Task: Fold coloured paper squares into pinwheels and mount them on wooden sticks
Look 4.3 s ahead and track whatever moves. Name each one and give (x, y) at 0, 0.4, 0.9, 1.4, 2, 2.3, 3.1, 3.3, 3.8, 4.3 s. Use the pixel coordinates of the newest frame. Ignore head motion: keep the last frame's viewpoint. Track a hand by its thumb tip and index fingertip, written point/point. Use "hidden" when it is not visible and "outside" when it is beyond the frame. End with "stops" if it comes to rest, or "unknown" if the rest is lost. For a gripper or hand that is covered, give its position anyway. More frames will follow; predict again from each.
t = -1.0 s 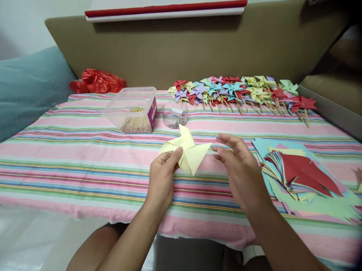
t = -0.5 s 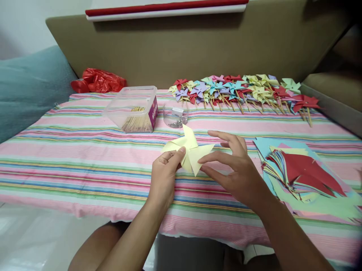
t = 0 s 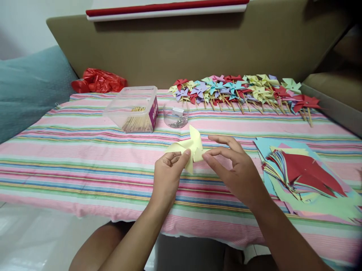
yellow paper pinwheel: (191, 150) (193, 150) (194, 151) (197, 151) (190, 151) (189, 149) (161, 139) (159, 141) (154, 141) (154, 141)
left hand: (192, 150)/(191, 155) (195, 151)/(194, 155) (196, 151)/(196, 155) (196, 152)/(196, 154) (193, 149)/(192, 161) (189, 146)/(191, 159) (151, 139)/(169, 145) (150, 141)/(167, 143) (145, 136)/(163, 141) (144, 138)/(165, 139)
right hand: (205, 156)/(204, 159) (203, 155)/(203, 158) (201, 155)/(202, 158) (201, 154)/(203, 160) (197, 164)/(201, 162) (204, 159)/(206, 156) (171, 123)/(174, 123) (173, 126)/(176, 124) (172, 126)/(174, 124) (169, 124)/(172, 122)

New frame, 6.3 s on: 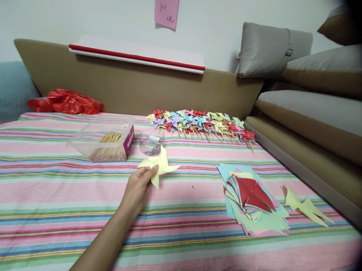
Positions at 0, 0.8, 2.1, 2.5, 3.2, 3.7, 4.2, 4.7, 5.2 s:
yellow paper pinwheel: (159, 166) (160, 167) (183, 180) (184, 181) (186, 182) (188, 182) stops
metal thumbtack: (193, 186) (193, 186) (184, 192) hidden hidden hidden hidden hidden hidden
left hand: (160, 166)/(160, 169) (161, 166)/(161, 169) (184, 183)/(178, 193) (186, 185)/(179, 194) (186, 188)/(186, 188) (186, 189)/(187, 187) (187, 189)/(187, 191) stops

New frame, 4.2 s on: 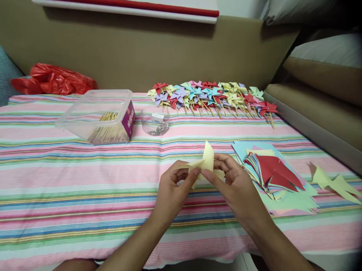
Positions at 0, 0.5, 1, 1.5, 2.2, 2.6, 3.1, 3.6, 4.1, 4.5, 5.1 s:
right hand: (204, 168)/(209, 157) (203, 171)/(208, 161) (204, 172)/(201, 174) (207, 171)/(204, 175) (204, 171)/(202, 164) (204, 170)/(201, 168) (203, 170)/(199, 167) (204, 171)/(198, 165) (202, 171)/(199, 168) (205, 172)/(204, 170) (206, 172)/(203, 177)

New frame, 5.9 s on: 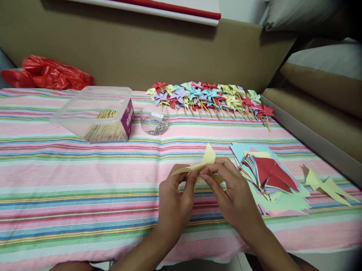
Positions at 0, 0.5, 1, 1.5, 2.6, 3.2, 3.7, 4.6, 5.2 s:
yellow paper pinwheel: (201, 165) (202, 166) (203, 165) (203, 165) (204, 166) (204, 167) (206, 164) (211, 179) (209, 173)
left hand: (198, 172)/(203, 169) (198, 173)/(202, 169) (198, 173)/(203, 169) (198, 173)/(201, 169) (197, 173)/(201, 171) (197, 175)/(200, 171) (202, 171)/(201, 168) (194, 183)/(205, 176) (195, 176)/(202, 174)
right hand: (207, 173)/(203, 179) (207, 172)/(202, 178) (207, 172)/(201, 177) (207, 172)/(202, 177) (209, 173)/(204, 177) (210, 173)/(204, 177) (210, 173)/(210, 175) (213, 175)/(209, 172) (208, 174)/(204, 172)

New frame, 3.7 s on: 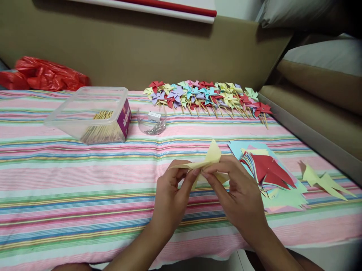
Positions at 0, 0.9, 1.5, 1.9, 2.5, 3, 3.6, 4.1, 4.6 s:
yellow paper pinwheel: (204, 163) (209, 178) (206, 172) (195, 167) (190, 159) (205, 147) (232, 133) (239, 128) (223, 137)
metal thumbtack: hidden hidden hidden (194, 170) (191, 160) (205, 147) (232, 134) (238, 130) (223, 137)
left hand: (199, 171)/(199, 167) (191, 182)/(202, 176) (192, 175)/(199, 173) (196, 168)/(194, 175) (183, 154)/(191, 160) (167, 148)/(164, 161) (88, 92)/(85, 92) (111, 102)/(107, 101) (104, 102)/(98, 97)
right hand: (208, 172)/(207, 174) (210, 174)/(206, 171) (205, 173)/(201, 171) (198, 168)/(191, 163) (194, 160)/(183, 155) (211, 144)/(196, 139) (236, 136)/(221, 128) (243, 143)/(235, 131) (227, 137)/(216, 133)

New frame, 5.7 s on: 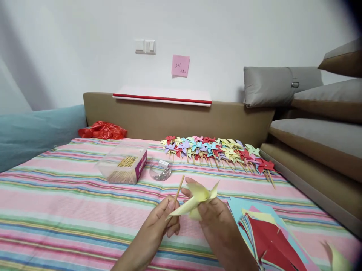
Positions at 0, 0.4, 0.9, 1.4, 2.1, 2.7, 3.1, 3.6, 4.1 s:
yellow paper pinwheel: (198, 199) (182, 210) (173, 223) (174, 223) (180, 214) (184, 206) (183, 203) (176, 188) (155, 180)
metal thumbtack: hidden hidden hidden hidden hidden hidden hidden (175, 187) (155, 180)
wooden stick: (178, 193) (174, 198) (176, 208) (176, 212) (171, 216) (167, 219) (168, 218) (167, 206) (154, 199)
left hand: (176, 202)/(179, 215) (167, 211)/(166, 233) (171, 224)/(176, 224) (170, 224)/(174, 226) (162, 221)/(169, 233) (162, 219)/(169, 240) (166, 218)/(168, 242) (165, 205)/(170, 221) (156, 200)/(161, 202)
right hand: (199, 200)/(189, 182) (188, 208)/(181, 208) (178, 219)/(173, 213) (179, 220)/(175, 215) (179, 212)/(174, 214) (180, 206)/(178, 202) (180, 204)/(177, 198) (196, 191)/(194, 186) (152, 222)/(152, 234)

